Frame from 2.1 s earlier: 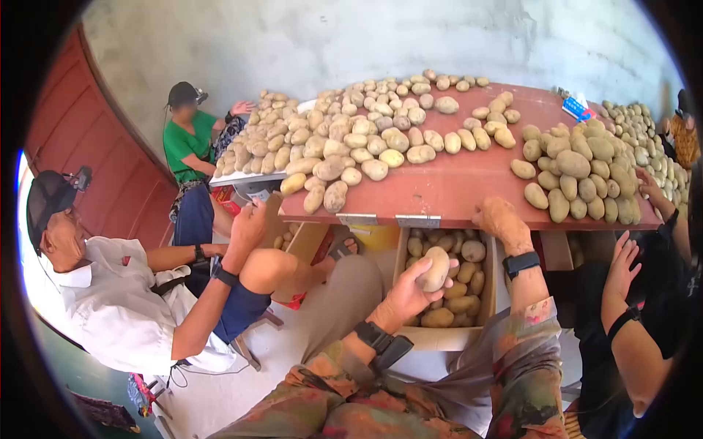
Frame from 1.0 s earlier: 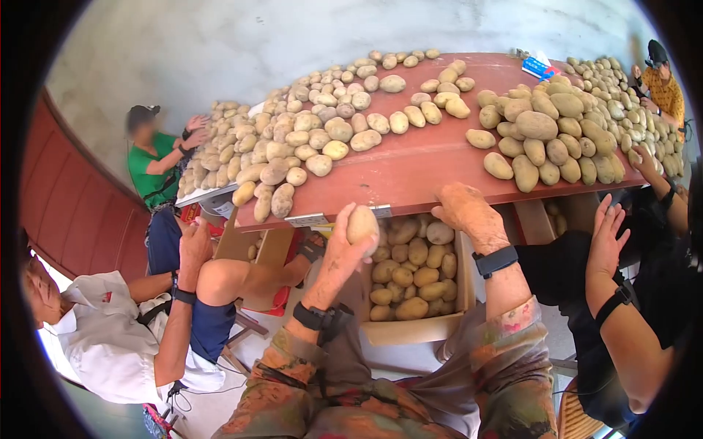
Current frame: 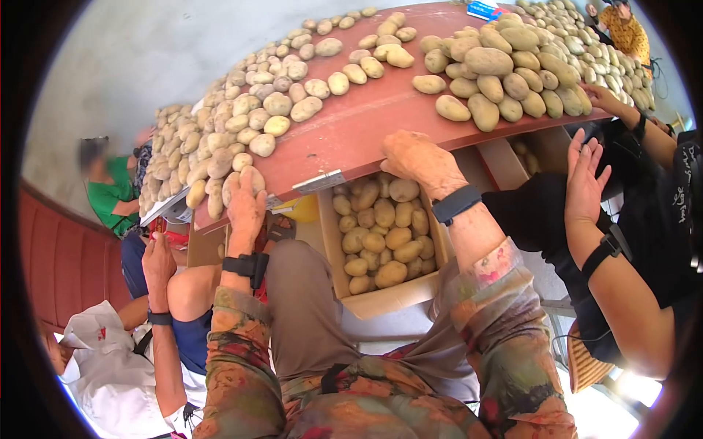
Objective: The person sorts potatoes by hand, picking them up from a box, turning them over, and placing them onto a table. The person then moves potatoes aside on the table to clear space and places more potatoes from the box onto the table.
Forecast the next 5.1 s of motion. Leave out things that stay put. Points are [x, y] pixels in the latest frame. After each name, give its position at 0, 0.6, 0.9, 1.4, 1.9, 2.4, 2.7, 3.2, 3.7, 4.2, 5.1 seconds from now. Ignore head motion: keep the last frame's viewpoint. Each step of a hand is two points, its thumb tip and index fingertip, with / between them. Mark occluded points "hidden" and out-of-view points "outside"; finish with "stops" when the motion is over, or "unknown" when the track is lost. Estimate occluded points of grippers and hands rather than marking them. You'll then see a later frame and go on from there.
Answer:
small pale potato: hidden hidden hidden hidden hidden hidden hidden [337, 205] [273, 161] [274, 163] [272, 169]
left hand: [263, 194]/[249, 170] [264, 188]/[254, 165] [261, 190]/[247, 167] [384, 234]/[380, 222] [411, 253]/[412, 241] [422, 259]/[421, 248] [416, 263]/[422, 242] [341, 223]/[337, 192] [276, 175]/[264, 161] [278, 176]/[270, 153] [317, 186]/[310, 153]
right hand: [395, 159]/[394, 158] [394, 158]/[392, 155] [393, 159]/[389, 155] [382, 155]/[382, 153] [388, 154]/[389, 150] [381, 159]/[383, 154] [380, 161]/[383, 152] [377, 162]/[378, 152] [383, 158]/[388, 152] [385, 152]/[380, 152] [387, 152]/[384, 150]

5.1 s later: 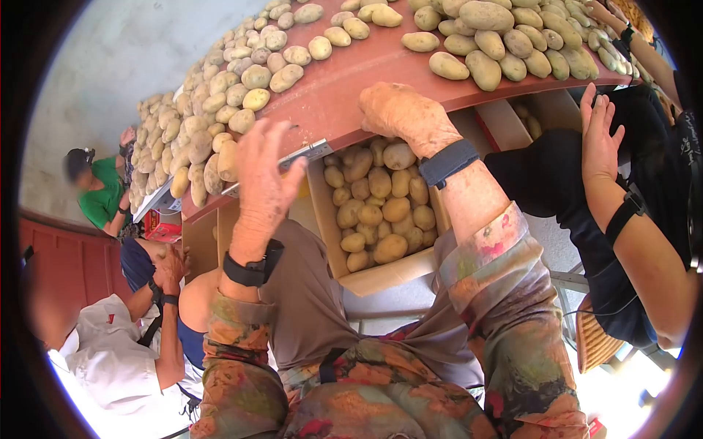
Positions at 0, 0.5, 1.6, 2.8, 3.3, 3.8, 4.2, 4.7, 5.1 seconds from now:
large dusty pinkish potato: [399, 156] [399, 156] hidden [276, 131] [274, 138] stops
left hand: [297, 159]/[285, 123] [379, 182]/[372, 158] [400, 168]/[401, 140] [288, 141]/[266, 123] [366, 189]/[361, 177] [376, 201]/[375, 190] [386, 190]/[390, 174] [385, 199]/[387, 188] [350, 202]/[344, 168]
right hand: [375, 115]/[372, 114] [380, 117]/[384, 113] [379, 115]/[385, 110] [385, 111]/[390, 108] [379, 114]/[383, 111] [383, 114]/[384, 110] [376, 114]/[377, 109] [373, 113]/[370, 113] [373, 120]/[377, 111]

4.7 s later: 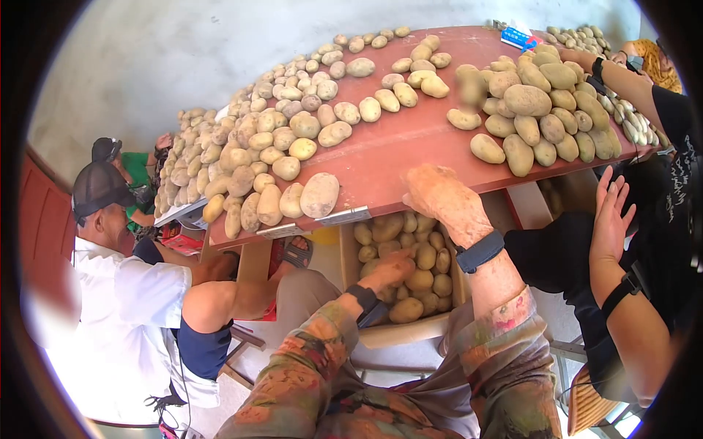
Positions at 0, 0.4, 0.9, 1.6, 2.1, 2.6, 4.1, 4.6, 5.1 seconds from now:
pale oval potato: hidden [385, 248] [350, 182] stops
long beige potato: hidden hidden hidden hidden hidden hidden [373, 234] [364, 234] [287, 161]
yellowish oval potato: hidden hidden hidden hidden hidden hidden [377, 274] [351, 277] [279, 207]
left hand: [411, 265]/[414, 254] [385, 272]/[384, 240] [357, 202]/[346, 173] [365, 201]/[354, 176] [427, 271]/[430, 243] [442, 271]/[441, 249] [359, 243]/[375, 228] [346, 249]/[360, 240] [276, 174]/[288, 173]
right hand: [417, 191]/[412, 189] [415, 196]/[419, 188] [417, 195]/[422, 190] [420, 193]/[420, 188] [423, 193]/[427, 189] [424, 191]/[427, 185] [362, 238]/[362, 216] [354, 239]/[346, 218] [359, 197]/[358, 182]

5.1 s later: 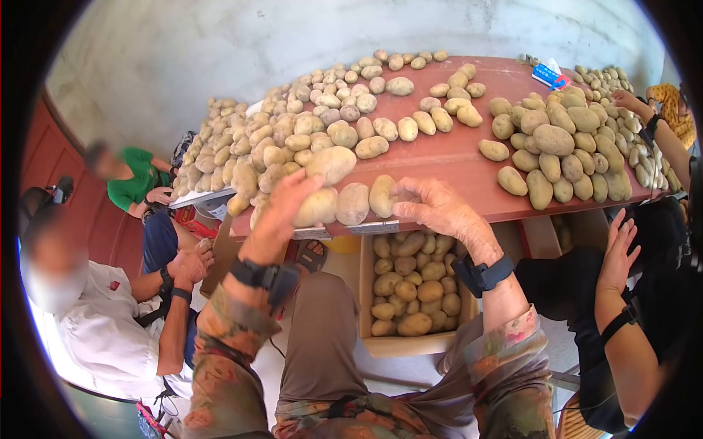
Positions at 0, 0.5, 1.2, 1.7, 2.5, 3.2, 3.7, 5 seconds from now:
long beige potato: [331, 166] [362, 161] stops
yellowish oval potato: [315, 207] [321, 175] [344, 176] stops
left hand: [323, 176]/[330, 177] [338, 151]/[335, 160] [342, 167]/[337, 148] [408, 250]/[417, 246] [438, 290]/[443, 282] [433, 298]/[447, 289] [437, 300]/[442, 295] [331, 239]/[355, 231]
right hand: [396, 209]/[395, 195] [406, 211]/[405, 195] [412, 211]/[412, 199] [416, 208]/[416, 196] [424, 211]/[425, 198] [431, 214]/[433, 200] [432, 216]/[434, 201] [437, 219]/[438, 209]

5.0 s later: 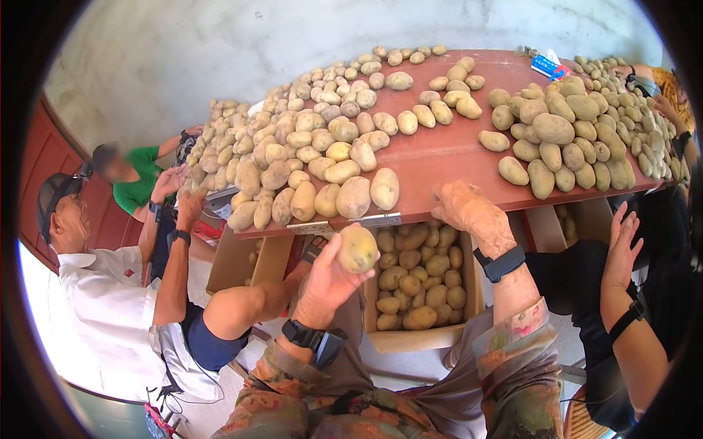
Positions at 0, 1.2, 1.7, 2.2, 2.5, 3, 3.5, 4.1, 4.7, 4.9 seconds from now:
large yellow-green potato: [357, 249] [301, 213] [302, 195] [294, 188] [293, 186] [312, 193] [321, 192] [323, 188] stops
left hand: [334, 233]/[358, 225] [302, 202]/[295, 193] [307, 187]/[297, 177] [299, 182]/[285, 172] [298, 179]/[285, 169] [319, 184]/[307, 174] [322, 183]/[311, 171] [334, 184]/[315, 169] [330, 181]/[310, 165] [353, 208]/[348, 195]

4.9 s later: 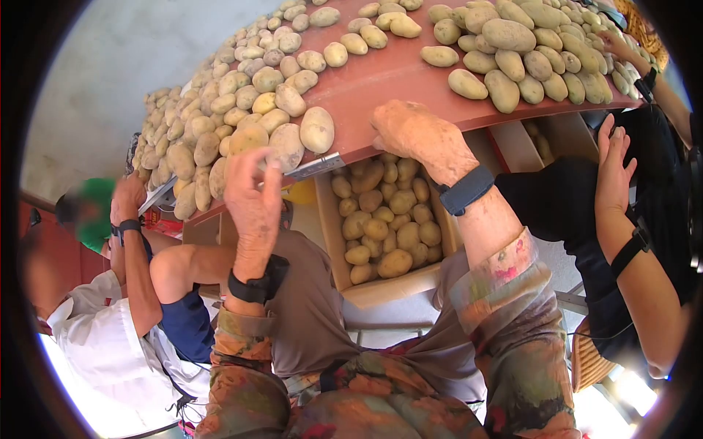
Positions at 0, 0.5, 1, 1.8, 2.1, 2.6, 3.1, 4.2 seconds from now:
large brown potato: [394, 263] [394, 263] [394, 259] [394, 251] [363, 270] [206, 227] [191, 177] [209, 159]
left hand: [275, 161]/[267, 148] [378, 224]/[375, 218] [399, 259]/[401, 255] [391, 268]/[395, 241] [365, 280]/[368, 234] [187, 230]/[208, 202] [200, 169]/[190, 155] [215, 159]/[200, 146]

